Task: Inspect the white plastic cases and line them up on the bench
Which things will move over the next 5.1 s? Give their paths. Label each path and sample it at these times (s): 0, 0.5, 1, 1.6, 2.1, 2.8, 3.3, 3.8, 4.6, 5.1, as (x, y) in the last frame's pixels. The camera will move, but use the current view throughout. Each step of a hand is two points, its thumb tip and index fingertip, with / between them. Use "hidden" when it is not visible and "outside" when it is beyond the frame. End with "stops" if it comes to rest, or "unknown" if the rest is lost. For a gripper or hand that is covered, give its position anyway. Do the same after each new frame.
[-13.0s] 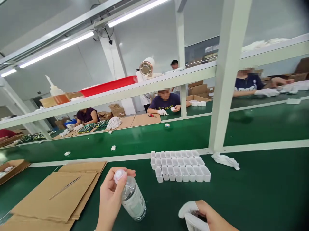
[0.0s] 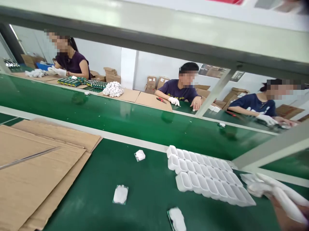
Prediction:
white plastic case: (173, 163) (173, 163) (173, 163) (167, 161) (167, 187) (174, 203) (173, 202) (169, 199) (163, 190) (164, 194)
small circuit board with white padding: (177, 219) (177, 219) (189, 216) (186, 218) (205, 214) outside outside outside (223, 224) (215, 224)

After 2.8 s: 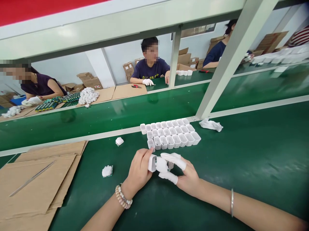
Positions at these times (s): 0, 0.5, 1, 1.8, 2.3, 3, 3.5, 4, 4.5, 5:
white plastic case: (152, 163) (154, 163) (154, 162) (152, 159) (155, 161) (168, 125) (171, 118) (174, 113) stops
white plastic case: (143, 128) (143, 128) (143, 128) (143, 128) (143, 128) (143, 128) (143, 129) (143, 133) (144, 138) (167, 168)
small circuit board with white padding: (161, 165) (162, 165) (161, 164) (157, 159) (157, 162) hidden hidden hidden hidden hidden
small circuit board with white padding: (119, 141) (119, 141) (119, 141) (119, 141) (119, 141) (119, 141) (119, 141) (118, 141) (169, 139) (179, 147)
left hand: (150, 162)/(153, 148) (152, 162)/(154, 149) (152, 161)/(155, 148) (150, 160)/(152, 146) (153, 162)/(156, 148) (139, 149)/(140, 138) (142, 136)/(143, 129) (148, 134)/(144, 130) (149, 138)/(146, 133) (167, 167)/(173, 158)
right hand: (162, 173)/(163, 156) (163, 172)/(164, 158) (163, 170)/(163, 156) (161, 173)/(163, 156) (158, 180)/(155, 159) (160, 131)/(159, 125) (148, 119)/(149, 113) (122, 140)/(119, 137) (172, 150)/(172, 135) (187, 158)/(180, 143)

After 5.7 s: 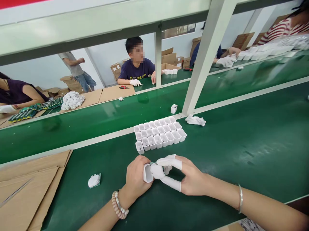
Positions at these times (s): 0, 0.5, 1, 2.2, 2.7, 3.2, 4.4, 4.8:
white plastic case: (148, 173) (148, 172) (147, 171) (147, 172) (142, 142) (139, 119) stops
white plastic case: (140, 148) (140, 148) (140, 148) (140, 148) (140, 148) (140, 148) hidden (142, 156)
small circuit board with white padding: (94, 181) (94, 181) (94, 181) (94, 181) hidden hidden (107, 161) (155, 156)
right hand: (164, 177)/(157, 165) (162, 177)/(155, 164) (163, 176)/(155, 164) (156, 193)/(148, 179) (158, 175)/(154, 168) (159, 171)/(157, 166) (93, 186)/(98, 162) (157, 169)/(150, 151)

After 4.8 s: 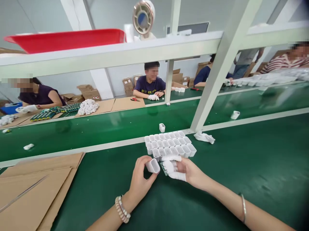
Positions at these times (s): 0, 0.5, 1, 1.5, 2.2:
white plastic case: (153, 166) (158, 172) (158, 172) (158, 173) (155, 171)
small circuit board with white padding: (168, 167) (167, 172) (167, 172) (166, 173) (160, 171)
left hand: (155, 170)/(152, 161) (160, 177)/(161, 165) (161, 178)/(161, 164) (162, 180)/(162, 165) (160, 178)/(157, 163)
right hand: (171, 179)/(162, 161) (173, 175)/(167, 164) (174, 175)/(166, 166) (172, 176)/(164, 165) (167, 190)/(159, 171)

